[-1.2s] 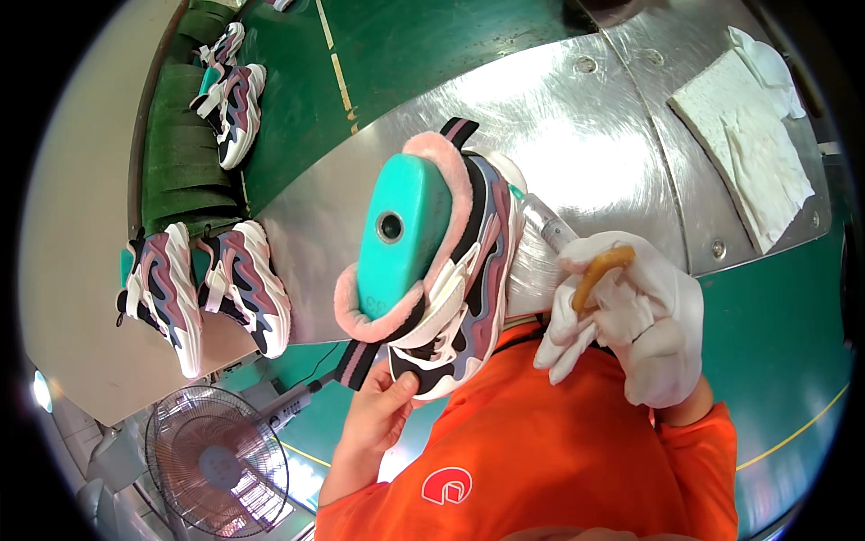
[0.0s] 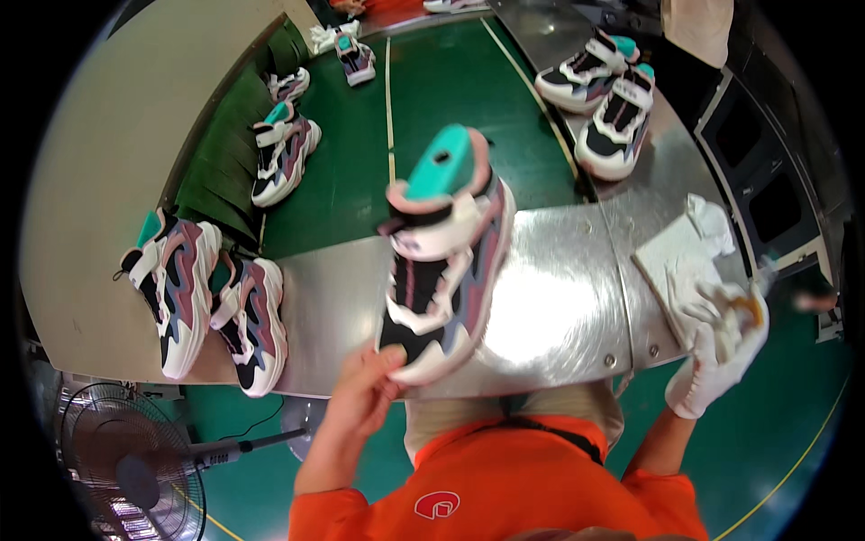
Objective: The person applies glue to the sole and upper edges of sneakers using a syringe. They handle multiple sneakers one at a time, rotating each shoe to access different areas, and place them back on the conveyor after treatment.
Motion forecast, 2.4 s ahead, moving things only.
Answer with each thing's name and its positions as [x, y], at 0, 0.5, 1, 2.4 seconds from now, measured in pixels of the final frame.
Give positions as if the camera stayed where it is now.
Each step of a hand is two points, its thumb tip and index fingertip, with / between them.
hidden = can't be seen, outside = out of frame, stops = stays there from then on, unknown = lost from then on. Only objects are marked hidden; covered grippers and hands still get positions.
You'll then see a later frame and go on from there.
white, black and purple sneaker on a teal last: [443, 257] [359, 106] stops
glue syringe with a teal tip: [757, 288] [694, 299] [687, 277] [595, 323]
white, black and purple sneaker on a teal last: [584, 76] [584, 76] [597, 80] [485, 351]
left hand: [395, 354]/[411, 335] [356, 146]/[346, 161] [607, 95]/[588, 73] [471, 398]/[476, 391]
right hand: [702, 317]/[751, 284] [619, 353]/[675, 310] [626, 327]/[672, 287] [695, 400]/[620, 336]

